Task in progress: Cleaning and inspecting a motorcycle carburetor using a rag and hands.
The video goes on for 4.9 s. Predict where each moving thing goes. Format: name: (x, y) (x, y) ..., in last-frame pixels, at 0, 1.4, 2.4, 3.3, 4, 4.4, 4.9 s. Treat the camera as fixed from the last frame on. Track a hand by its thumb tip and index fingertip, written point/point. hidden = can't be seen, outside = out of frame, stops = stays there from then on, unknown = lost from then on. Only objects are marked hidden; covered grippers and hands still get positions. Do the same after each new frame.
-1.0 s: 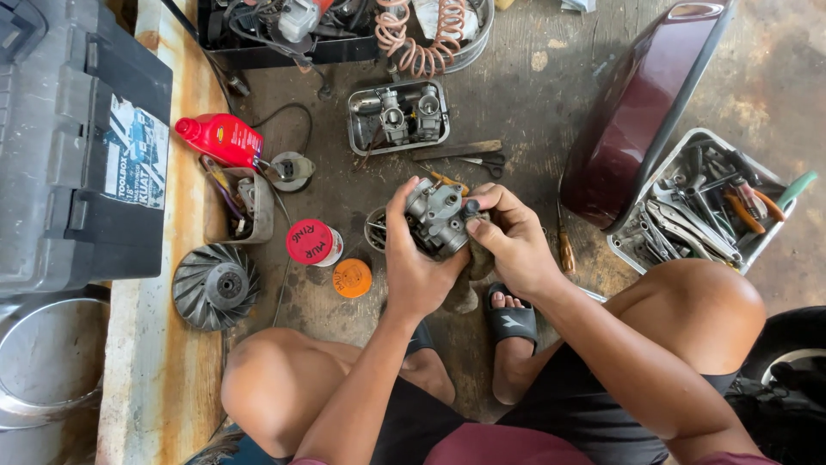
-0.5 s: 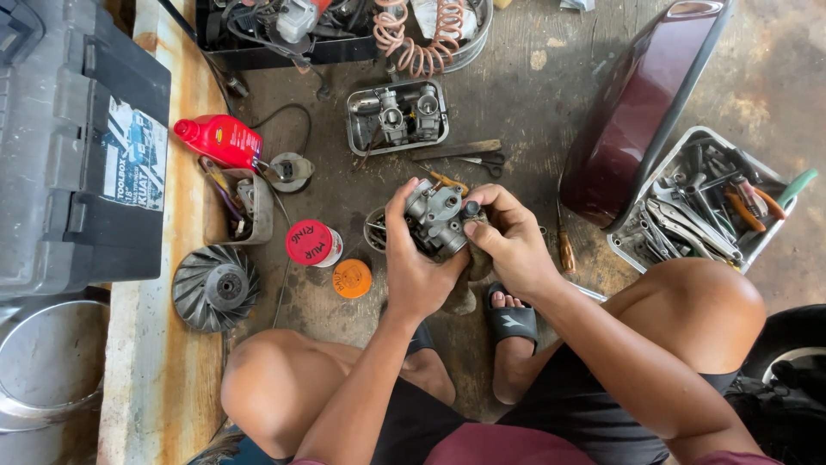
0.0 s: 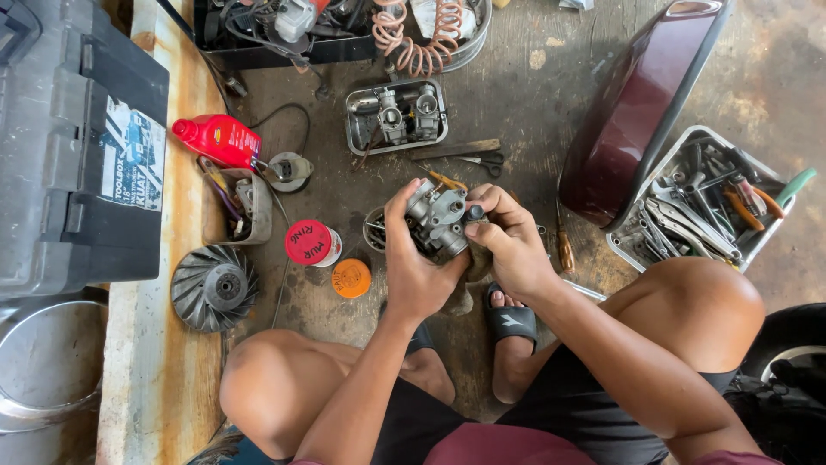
grey metal carburetor: (440, 217) (435, 221) (441, 227) (436, 235) (440, 236) (434, 226) (437, 221)
dirty olive-brown rag: (472, 269) (474, 273) (484, 266) (497, 267) stops
left hand: (466, 245)/(418, 181) (473, 233)/(409, 186) (464, 241)/(418, 195) (478, 265)/(407, 197) (477, 270)/(412, 210) (465, 245)/(408, 193) (461, 234)/(420, 184)
right hand: (465, 229)/(470, 218) (463, 242)/(478, 233) (477, 231)/(490, 227) (499, 234)/(515, 223) (500, 239)/(495, 232) (465, 263)/(463, 237) (480, 260)/(485, 249)

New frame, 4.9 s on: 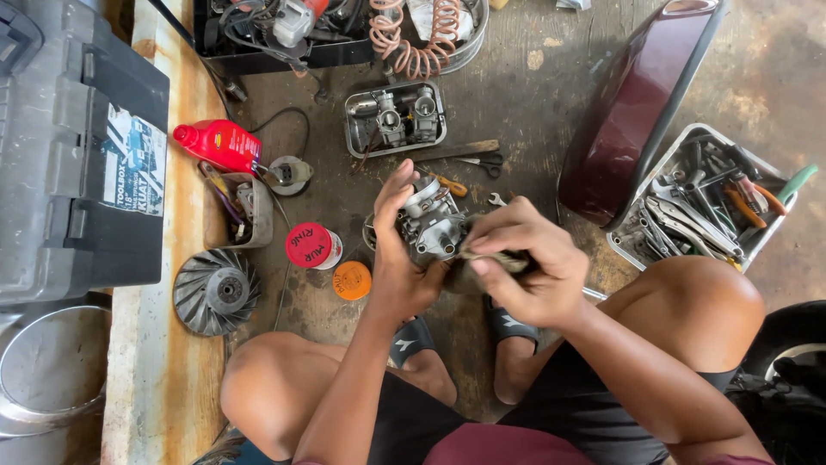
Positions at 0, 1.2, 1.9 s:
right hand: (472, 261)/(477, 250) (452, 252)/(465, 245) (453, 241)/(467, 243)

